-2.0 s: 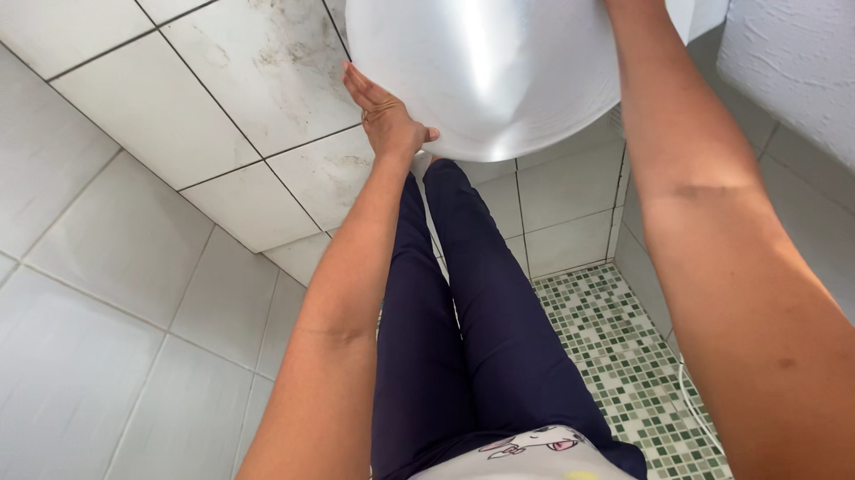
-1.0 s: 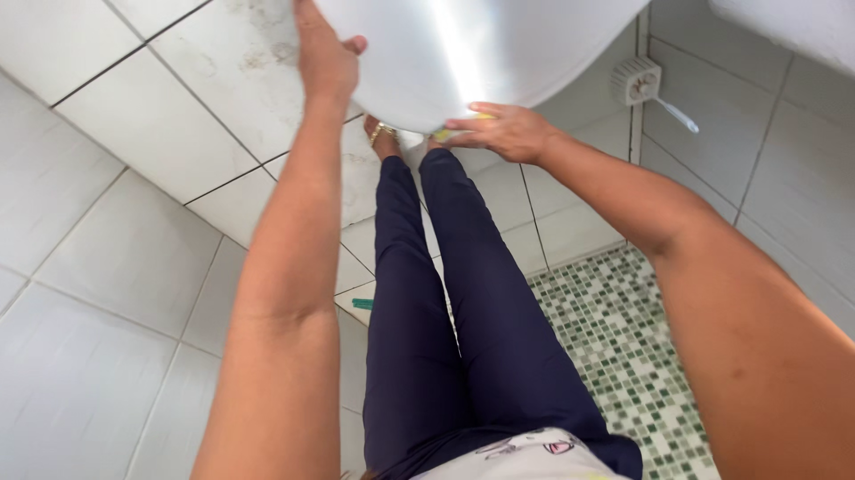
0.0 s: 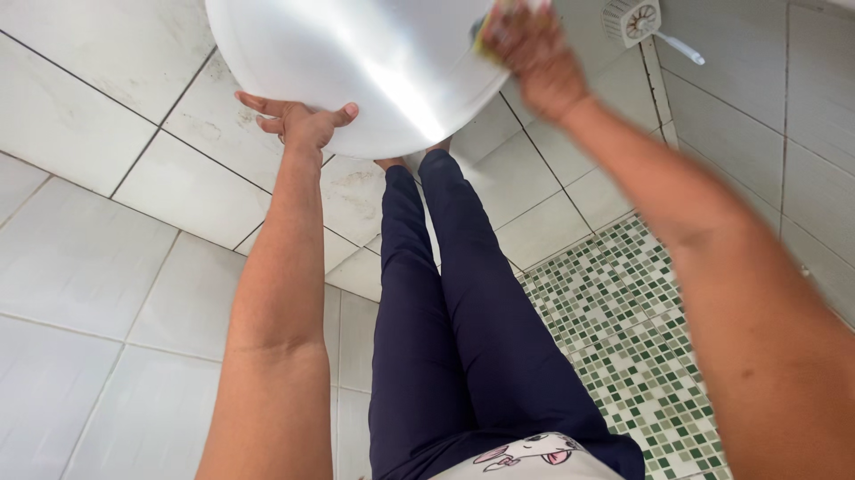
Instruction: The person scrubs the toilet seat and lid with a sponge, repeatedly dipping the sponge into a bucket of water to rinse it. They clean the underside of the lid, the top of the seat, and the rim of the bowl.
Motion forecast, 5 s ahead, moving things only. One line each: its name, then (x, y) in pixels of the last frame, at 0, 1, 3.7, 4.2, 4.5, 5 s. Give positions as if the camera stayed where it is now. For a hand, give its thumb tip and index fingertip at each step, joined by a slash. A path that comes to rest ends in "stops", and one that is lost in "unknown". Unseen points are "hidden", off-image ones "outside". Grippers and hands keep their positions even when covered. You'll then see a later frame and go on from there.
yellow and green sponge: (493, 35) outside hidden outside hidden hidden
left hand: (359, 105)/(256, 78) (358, 107)/(255, 94) (307, 80)/(244, 90) (306, 78)/(244, 76) (330, 123)/(266, 94) (338, 278)/(292, 233)
right hand: (517, 64)/(480, 38) (481, 26)/outside unknown

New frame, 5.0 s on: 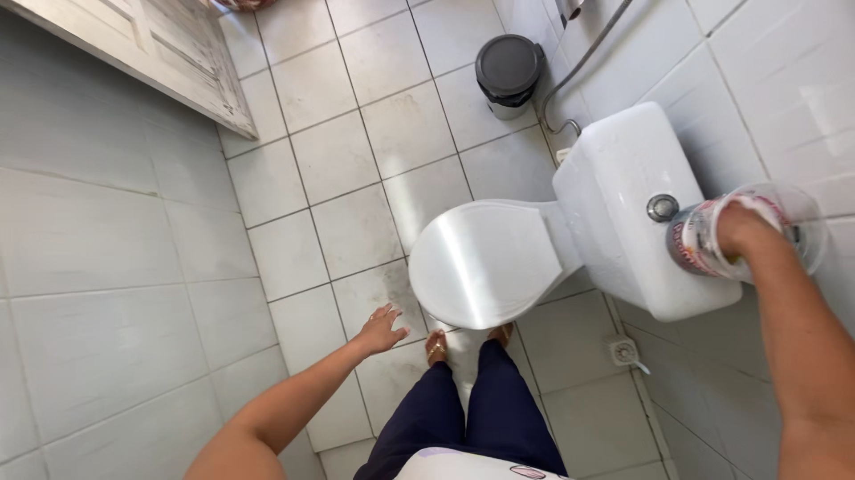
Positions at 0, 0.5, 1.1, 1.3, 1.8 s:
yellow and green sponge: (760, 248) (755, 217) (566, 247) (546, 240) hidden
left hand: (409, 329)/(401, 306) (468, 293)/(465, 257) (449, 275)/(452, 238) (432, 280)/(427, 237) (420, 278)/(401, 261)
right hand: (707, 235)/(710, 211) (762, 221)/(757, 205) (572, 250)/(568, 236) (543, 253)/(551, 235) (469, 234)/(478, 229)

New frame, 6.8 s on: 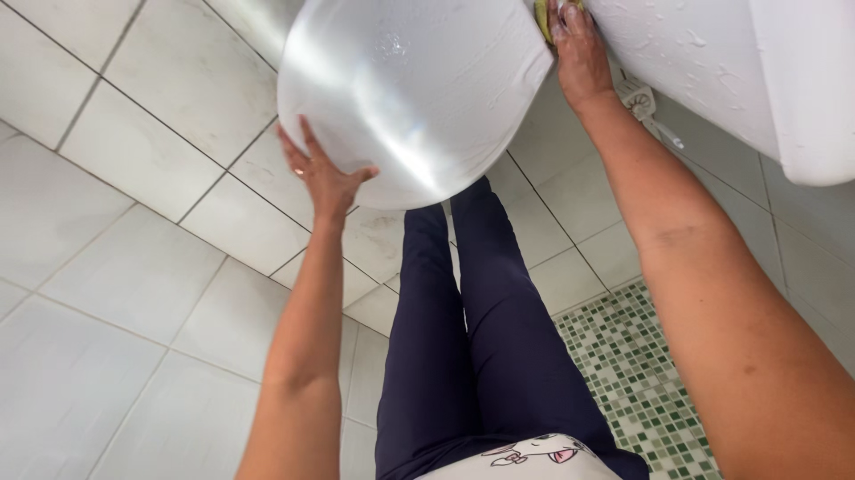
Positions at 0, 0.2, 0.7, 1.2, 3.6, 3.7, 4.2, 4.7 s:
yellow and green sponge: (549, 19) (550, 16) hidden hidden (545, 14) (569, 32) (823, 258) outside
white toilet lid: (407, 87) (407, 87) (407, 87) (407, 87) (403, 92) (400, 93) (464, 79) outside
left hand: (384, 171)/(293, 111) (410, 153)/(343, 81) (401, 102)/outside (330, 201)/(391, 81) (328, 179)/(310, 174) (321, 189)/(305, 183) (454, 212)/(420, 219) outside

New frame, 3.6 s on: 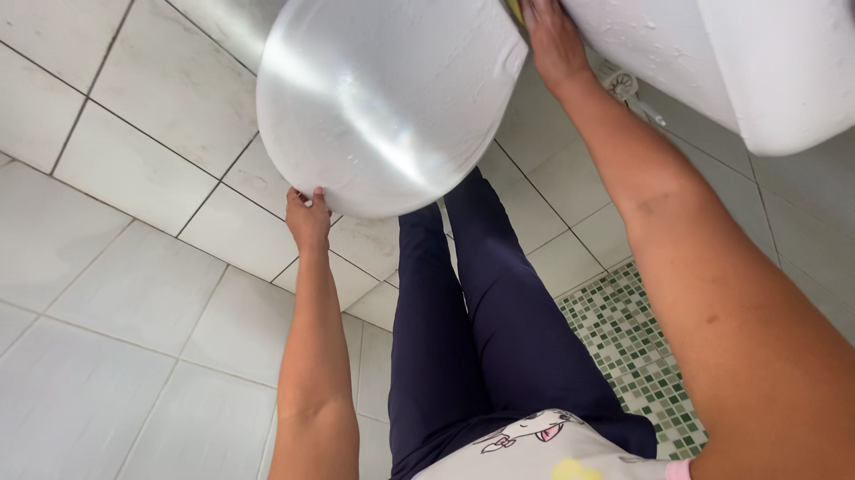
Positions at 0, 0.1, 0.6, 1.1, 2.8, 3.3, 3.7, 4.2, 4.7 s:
yellow and green sponge: (517, 11) (542, 26) (798, 229) outside hidden hidden hidden (559, 108) (758, 29)
white toilet lid: (387, 96) (384, 98) (438, 84) outside outside outside outside outside outside
left hand: (320, 189)/(302, 185) (313, 199)/(298, 194) (430, 215)/(401, 224) outside outside outside unknown
right hand: (549, 33)/outside (569, 55)/(546, 13) (790, 246)/(805, 224) outside unknown

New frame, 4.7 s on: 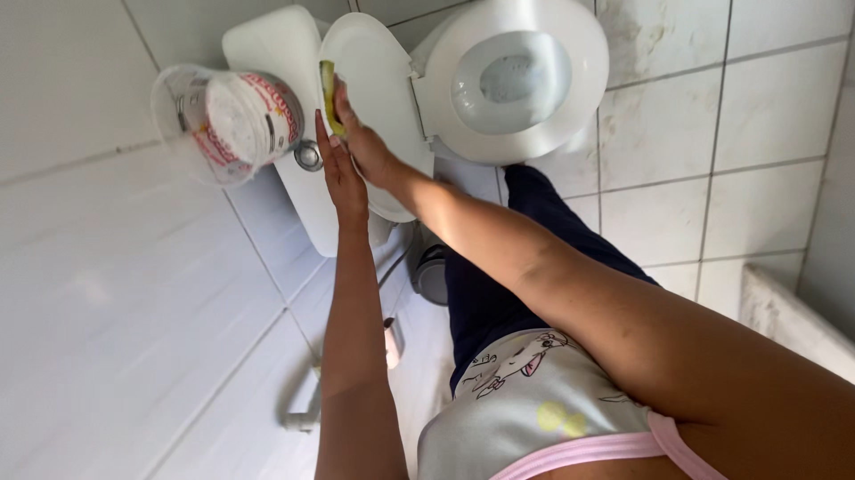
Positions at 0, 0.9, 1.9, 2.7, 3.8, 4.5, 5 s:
yellow and green sponge: (330, 96) (346, 154) (350, 169) (402, 76) (361, 159) (392, 111) (391, 113)
white toilet lid: (374, 117) (370, 118) (369, 121) (363, 134) (366, 128) stops
left hand: (332, 141)/(318, 114) (335, 122)/(308, 95) (339, 130)/(305, 87) (349, 147)/(308, 101) stops
right hand: (350, 101)/(338, 91) (357, 161)/(344, 136) (358, 182)/(338, 160) (400, 85)/(406, 73) (373, 171)/(368, 128) (383, 120)/(390, 99) (384, 121)/(392, 99)

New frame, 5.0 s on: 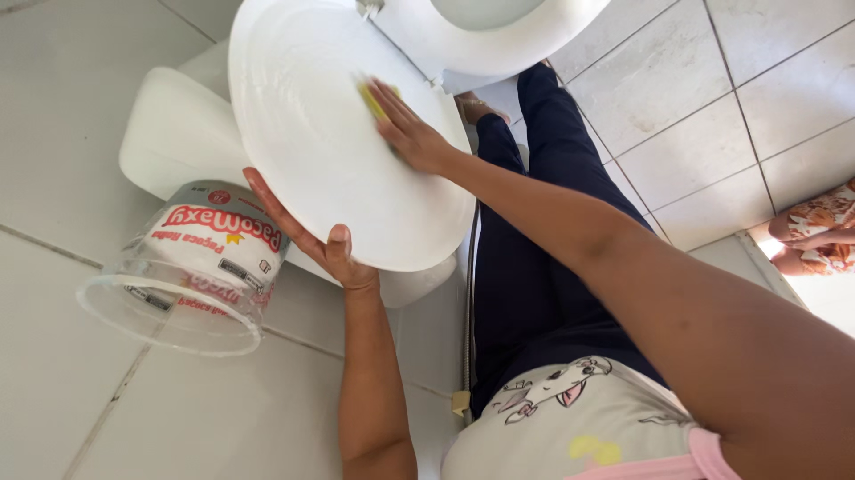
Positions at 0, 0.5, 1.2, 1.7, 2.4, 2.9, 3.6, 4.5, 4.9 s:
yellow and green sponge: (377, 101) (338, 210) (283, 164) (327, 43) (254, 70) (313, 200) (386, 160) (484, 219) (539, 326)
white toilet lid: (351, 129) (361, 131) (356, 133) (343, 137) (347, 129) (354, 137) (295, 189) (385, 211) (385, 211)
left hand: (342, 226)/(259, 183) (336, 226)/(259, 181) (334, 226)/(256, 187) (338, 222)/(260, 185) (332, 219)/(254, 179) (323, 215)/(253, 174) (285, 263)/(214, 264) (656, 418)/(640, 434) (665, 397)/(657, 430)
right hand: (374, 121)/(367, 79) (353, 246)/(312, 219) (307, 200)/(279, 177) (336, 35)/(338, 38) (280, 112)/(261, 64) (362, 245)/(324, 220) (397, 159)/(375, 146) (479, 227)/(449, 222) (540, 330)/(516, 332)

